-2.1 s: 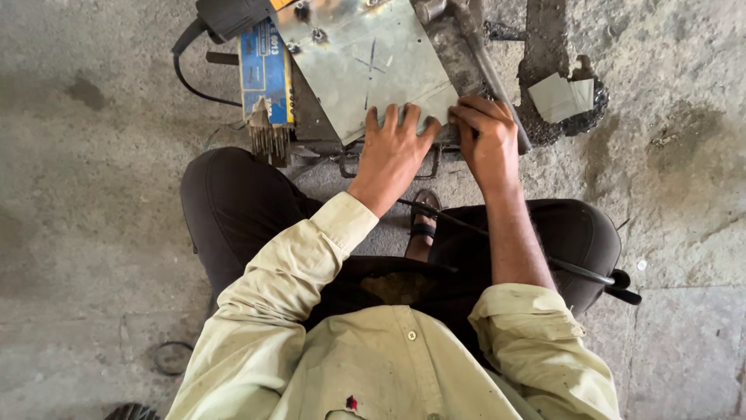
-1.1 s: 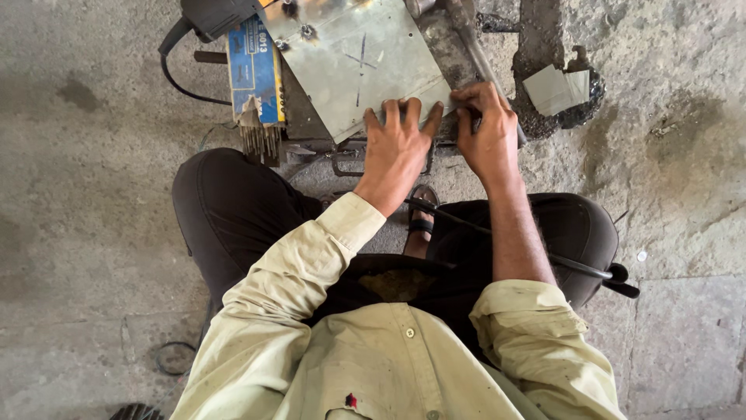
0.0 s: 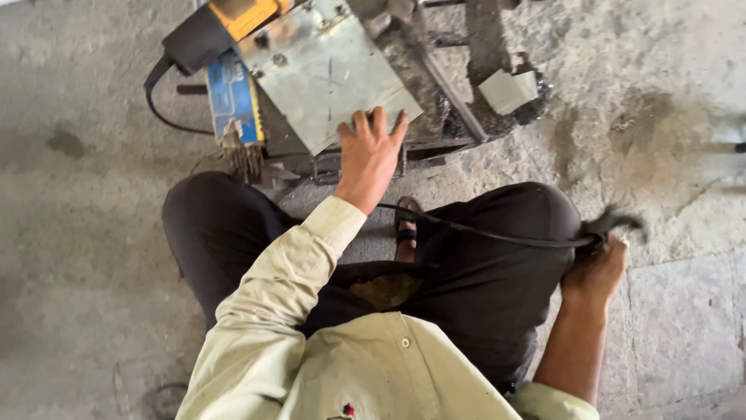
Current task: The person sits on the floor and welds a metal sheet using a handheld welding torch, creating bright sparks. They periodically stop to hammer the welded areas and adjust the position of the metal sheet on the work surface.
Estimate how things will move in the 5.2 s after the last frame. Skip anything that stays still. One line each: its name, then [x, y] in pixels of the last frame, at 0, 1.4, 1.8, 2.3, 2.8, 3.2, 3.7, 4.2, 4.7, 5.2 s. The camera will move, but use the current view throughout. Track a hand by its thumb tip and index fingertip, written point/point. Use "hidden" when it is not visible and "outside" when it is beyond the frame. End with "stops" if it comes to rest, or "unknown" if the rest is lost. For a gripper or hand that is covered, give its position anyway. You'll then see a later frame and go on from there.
black welding electrode holder with cable: [608, 229] [569, 135] [567, 132] [566, 133] [561, 133] [569, 134] [569, 144] [570, 139] [482, 148] [444, 159]
right hand: [617, 234]/[602, 227] [530, 141]/[591, 119] [533, 138]/[586, 117] [529, 138]/[585, 121] [527, 141]/[584, 120] [533, 140]/[583, 123] [531, 147]/[580, 129] [533, 141]/[575, 123] [454, 161]/[504, 128] [425, 179]/[459, 138]

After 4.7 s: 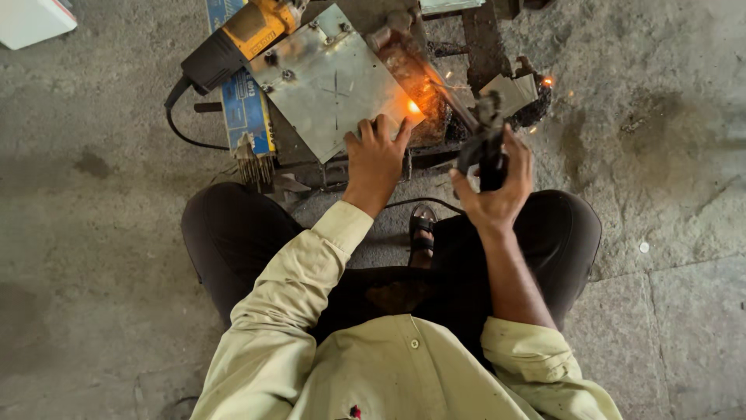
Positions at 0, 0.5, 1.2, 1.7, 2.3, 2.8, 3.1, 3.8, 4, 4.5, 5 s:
black welding electrode holder with cable: [487, 148] [450, 161] [447, 163] [445, 163] [443, 164] [466, 144] [453, 161] [444, 163] stops
right hand: [460, 163]/[507, 128] [433, 182]/[463, 139] [432, 184]/[457, 142] [428, 185]/[454, 141] [429, 184]/[452, 140] [445, 162]/[484, 127] [436, 179]/[471, 141] [428, 186]/[454, 143] stops

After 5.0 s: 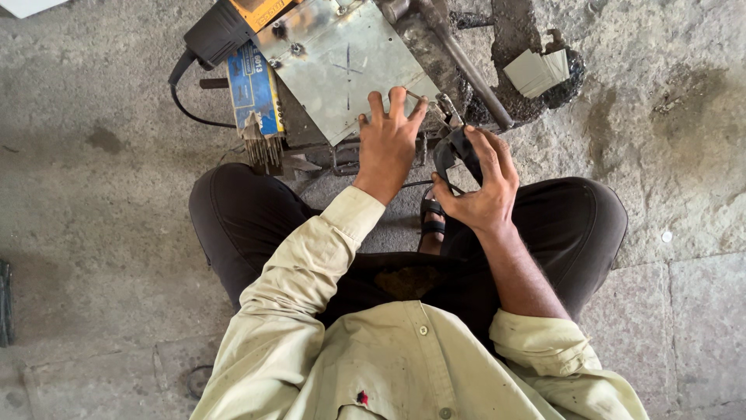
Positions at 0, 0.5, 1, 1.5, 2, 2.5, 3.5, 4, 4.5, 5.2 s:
black welding electrode holder with cable: [459, 148] [460, 147] [458, 146] [510, 134] [505, 136] [509, 135] [512, 133] [485, 184] [465, 169] [464, 169]
left hand: [400, 132]/[423, 99] [404, 133]/[421, 102] [404, 129]/[420, 100] [400, 131]/[421, 99] [403, 132]/[422, 101] [391, 141]/[420, 99] [400, 155]/[403, 144] [403, 147]/[401, 138] [395, 147]/[400, 133] [395, 145]/[400, 133]
right hand: [442, 173]/[470, 127] [442, 172]/[471, 127] [441, 172]/[470, 127] [477, 157]/[539, 121] [477, 158]/[531, 121] [481, 156]/[533, 118] [480, 154]/[539, 117] [463, 199]/[504, 160] [446, 190]/[479, 148] [445, 190]/[477, 148]

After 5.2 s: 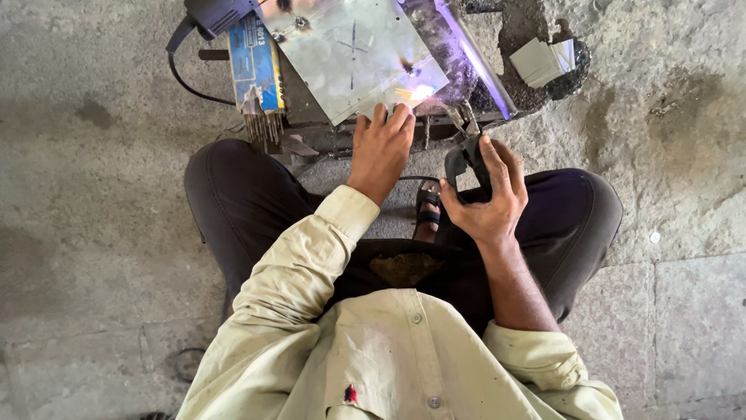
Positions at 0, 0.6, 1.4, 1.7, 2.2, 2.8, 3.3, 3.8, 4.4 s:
black welding electrode holder with cable: [470, 157] [470, 155] [476, 156] [489, 152] [492, 128] [482, 127] [477, 124] [475, 123] [480, 116]
left hand: [399, 129]/[405, 117] [402, 132]/[404, 123] [401, 131]/[407, 114] [400, 131]/[405, 115] [384, 143]/[400, 122] [384, 140]/[398, 118] [385, 135]/[398, 117] [384, 135]/[397, 116] [390, 131]/[402, 111]
right hand: [449, 178]/[486, 136] [453, 175]/[495, 138] [453, 176]/[493, 136] [462, 170]/[511, 134] [463, 149]/[514, 117] [454, 149]/[500, 114] [452, 147]/[495, 111] [450, 148]/[491, 110] [454, 141]/[498, 101]

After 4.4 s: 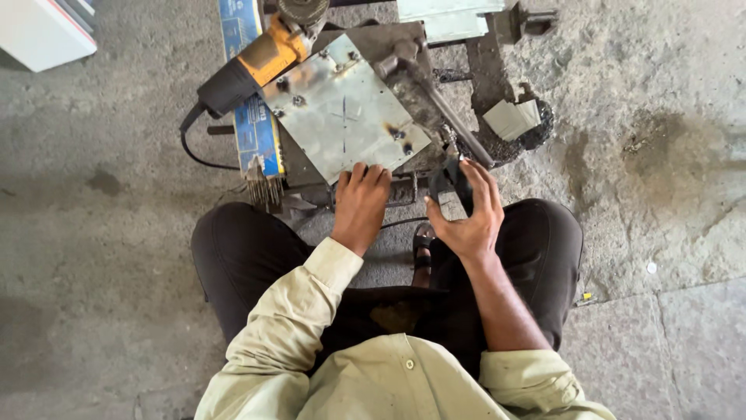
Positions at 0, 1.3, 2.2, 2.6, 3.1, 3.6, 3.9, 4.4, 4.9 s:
grey metal sheet with cross mark: [344, 110] [344, 110] [344, 110] [344, 110] [344, 110] [344, 110] [344, 110] [344, 110] [339, 124]
black welding electrode holder with cable: [452, 174] [456, 168] [452, 169] [452, 171] [464, 170] [616, 202] [617, 254] [611, 279] [601, 320]
metal ball-peen hammer: [439, 104] [439, 104] [439, 104] [439, 104] [439, 104] [439, 104] [439, 104] [439, 104] [448, 124]
left hand: [376, 189]/[386, 172] [380, 188]/[388, 173] [379, 186]/[388, 168] [382, 187]/[389, 168] [381, 189]/[389, 173] [381, 184]/[389, 167] [385, 188]/[388, 168] [357, 171]/[346, 162] [356, 164]/[355, 148]
right hand: [433, 195]/[465, 160] [431, 192]/[470, 158] [434, 190]/[467, 155] [435, 191]/[466, 156] [442, 186]/[484, 158] [633, 200]/[637, 175] [656, 265]/[633, 252] [617, 181]/[616, 173] [490, 176]/[499, 151]

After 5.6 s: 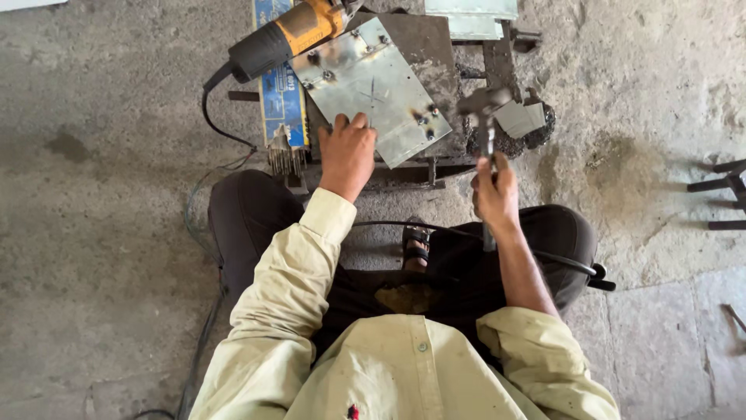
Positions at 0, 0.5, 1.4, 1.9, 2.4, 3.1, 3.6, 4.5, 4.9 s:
grey metal sheet with cross mark: [371, 92] [370, 88] [371, 93] [373, 90] [366, 88] [360, 86] [360, 91] [376, 81] [380, 68]
metal ball-peen hammer: [487, 132] [465, 121] [454, 134] [495, 118] [482, 125] [461, 131] [477, 141] [463, 149] [471, 143]
left hand: [363, 145]/[368, 146] [374, 164]/[372, 141] [354, 129]/[325, 107] [358, 124]/[322, 86] [360, 134]/[360, 108] [389, 155]/[392, 151] [394, 158]/[393, 151] [380, 144]/[381, 129] [393, 133]/[386, 116]
right hand: [483, 157]/[478, 156] [476, 147]/[479, 128] [460, 157]/[465, 140] [491, 153]/[488, 138] [474, 155]/[476, 140] [470, 166]/[478, 152] [474, 168]/[477, 157] [456, 189]/[475, 163] [456, 181]/[476, 159]

